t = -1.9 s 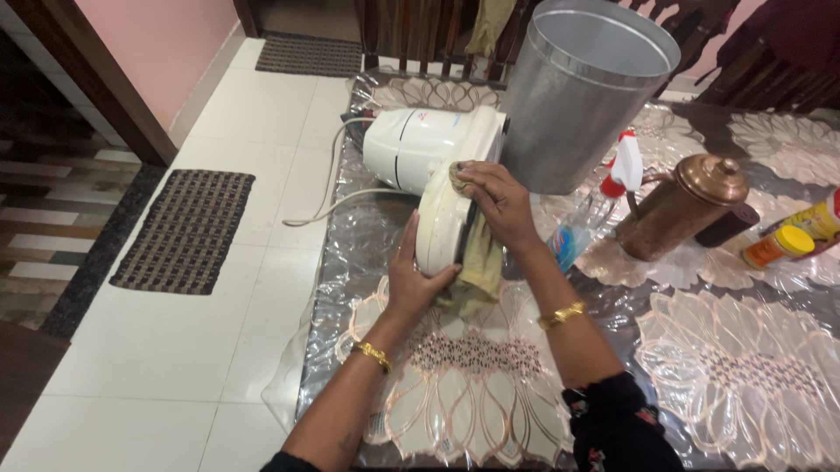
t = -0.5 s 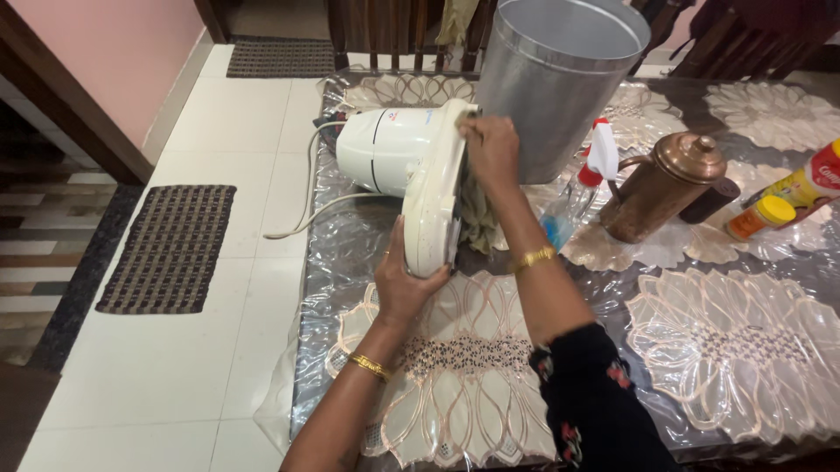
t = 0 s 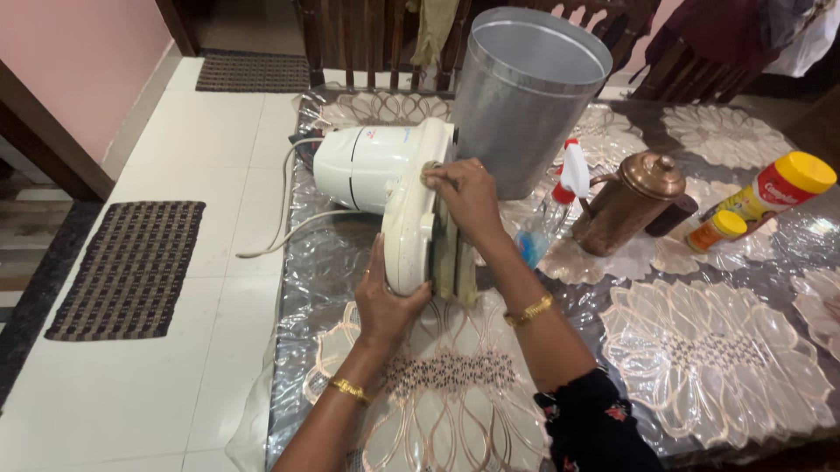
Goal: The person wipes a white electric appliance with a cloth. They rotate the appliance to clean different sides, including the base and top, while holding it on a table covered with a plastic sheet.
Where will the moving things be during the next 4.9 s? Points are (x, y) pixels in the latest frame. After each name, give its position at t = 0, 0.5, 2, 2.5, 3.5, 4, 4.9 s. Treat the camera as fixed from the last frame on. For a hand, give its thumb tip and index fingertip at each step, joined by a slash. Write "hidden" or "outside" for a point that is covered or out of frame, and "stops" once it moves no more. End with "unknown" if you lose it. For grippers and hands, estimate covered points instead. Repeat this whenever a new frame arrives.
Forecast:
olive-green cloth: (454, 249) (455, 229) (452, 240) (454, 236) (458, 221) (443, 241) (458, 230)
right hand: (428, 181)/(428, 172) (442, 159)/(445, 150) (430, 168)/(426, 159) (434, 140)/(428, 136) (434, 124)/(431, 122) (427, 213)/(418, 206) (438, 170)/(431, 160)

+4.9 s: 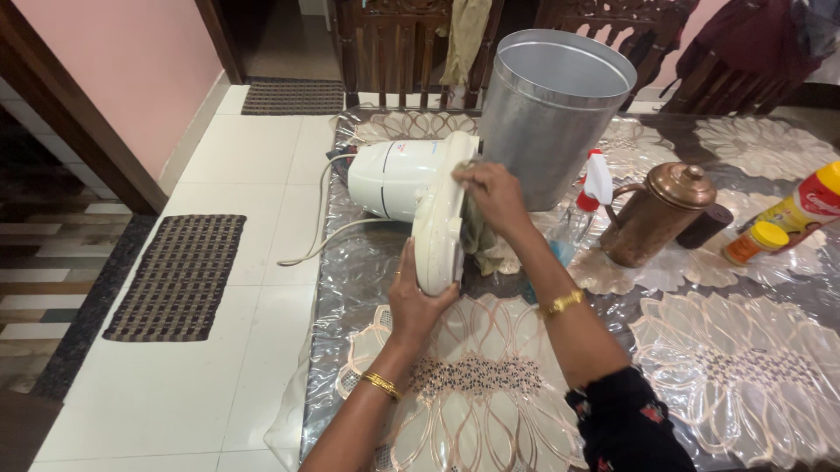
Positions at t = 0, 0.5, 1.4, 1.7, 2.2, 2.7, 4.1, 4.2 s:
right hand: (463, 181)/(456, 173) (458, 167)/(453, 164) (450, 210)/(439, 206) (452, 162)/(444, 161) (455, 169)/(447, 166) (465, 179)/(461, 173) (442, 145)/(437, 138) (433, 143)/(430, 134)

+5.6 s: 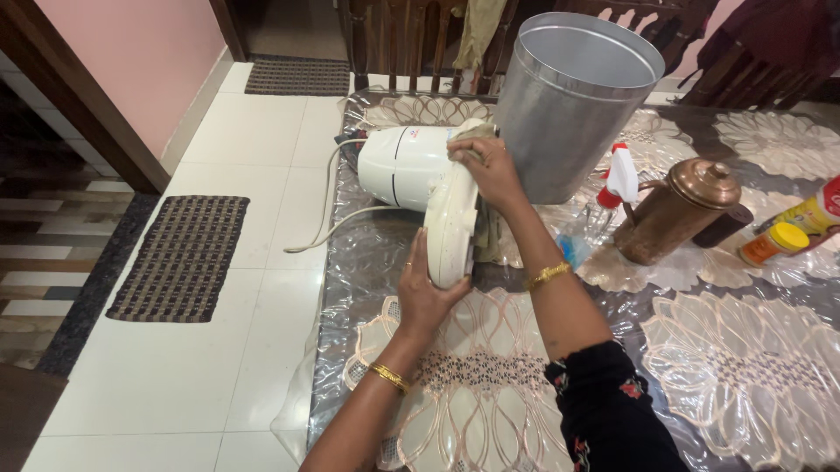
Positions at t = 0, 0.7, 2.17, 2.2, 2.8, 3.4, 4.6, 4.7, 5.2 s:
olive-green cloth: (487, 226) (475, 220) (449, 261) (449, 262) (466, 282) (444, 304) (458, 297) (457, 297) (453, 314)
left hand: (468, 281)/(421, 226) (467, 285)/(421, 227) (418, 263)/(425, 231) (418, 264)/(425, 231) (421, 267)/(425, 234) (398, 259)/(402, 225) (419, 270)/(424, 233) (419, 267)/(425, 234) (427, 266)/(428, 235)
right hand: (456, 154)/(452, 150) (453, 244)/(453, 218) (440, 263)/(438, 247) (440, 267)/(438, 252) (463, 234)/(472, 226) (417, 247)/(418, 236) (432, 228)/(430, 220) (434, 235)/(432, 225) (449, 287)/(435, 283)

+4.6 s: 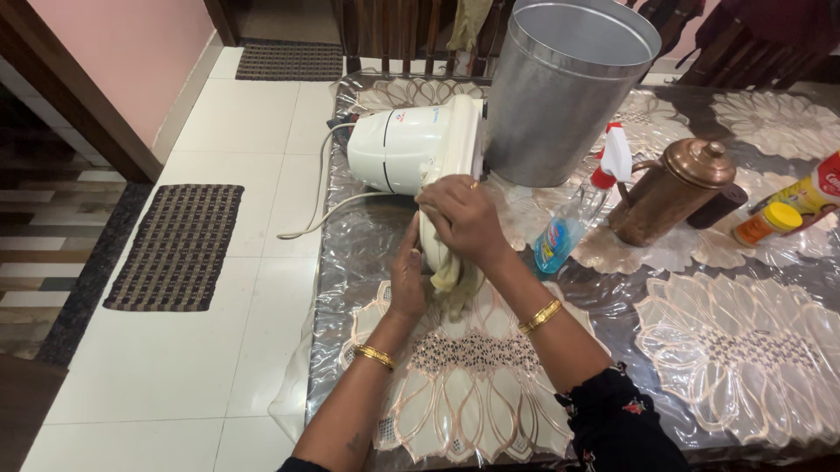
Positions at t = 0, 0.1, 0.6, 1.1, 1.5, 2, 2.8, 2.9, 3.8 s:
olive-green cloth: (453, 275) (452, 276) (450, 294) (473, 281) (443, 286) (469, 255) (465, 261) (461, 262) (469, 246)
left hand: (414, 250)/(419, 214) (414, 248)/(420, 215) (422, 247)/(422, 217) (444, 258)/(419, 219) (435, 255)/(395, 216) (430, 255)/(386, 210) (430, 254)/(387, 209) (431, 254)/(388, 209) (423, 254)/(384, 205)
right hand: (425, 207)/(423, 200) (428, 215)/(425, 205) (445, 268)/(431, 264) (497, 253)/(497, 235) (433, 276)/(444, 247) (494, 209)/(501, 189) (484, 187)/(492, 166) (477, 179)/(483, 156) (476, 198)/(476, 190)

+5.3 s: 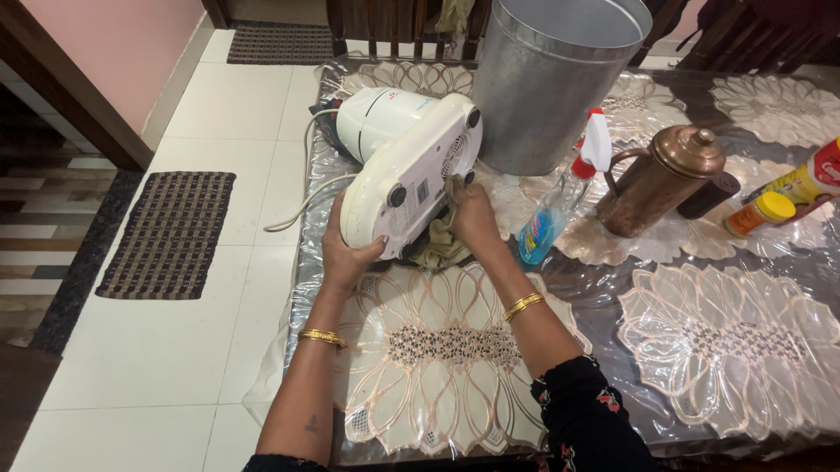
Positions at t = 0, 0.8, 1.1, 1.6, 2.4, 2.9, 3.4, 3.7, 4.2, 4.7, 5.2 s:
olive-green cloth: (441, 239) (426, 250) (443, 235) (446, 233) (434, 243) (430, 227) (433, 234) (433, 233) (432, 230) (432, 240) (432, 259)
left hand: (385, 241)/(349, 187) (385, 238)/(350, 185) (384, 237)/(347, 184) (385, 239)/(346, 187) (382, 235)/(343, 185) (383, 238)/(346, 186) (350, 219)/(343, 187) (353, 224)/(344, 188) (379, 234)/(341, 188) stops
right hand: (454, 195)/(452, 183) (431, 235)/(434, 239) (463, 176)/(461, 172) (426, 221)/(427, 216) (442, 172)/(446, 144) (412, 203)/(419, 172) (400, 238)/(395, 204) (412, 246)/(390, 216) (418, 248)/(389, 232) (445, 227)/(428, 213) (470, 227)/(457, 200)

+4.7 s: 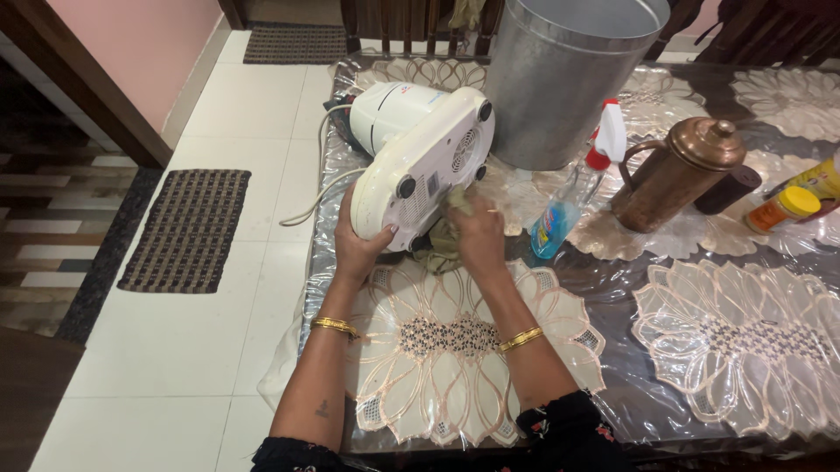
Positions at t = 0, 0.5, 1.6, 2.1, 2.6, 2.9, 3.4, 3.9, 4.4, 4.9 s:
olive-green cloth: (448, 233) (447, 251) (442, 280) (437, 271) (442, 273) (436, 279) (438, 281) (439, 280) stops
right hand: (461, 220)/(444, 206) (486, 219)/(473, 192) (429, 197)/(430, 186) (439, 188)/(442, 181) (418, 201)/(423, 194) (427, 202)/(432, 197) (436, 193)/(439, 182) (434, 197)/(438, 187) (428, 203)/(425, 197) (434, 228)/(430, 225)

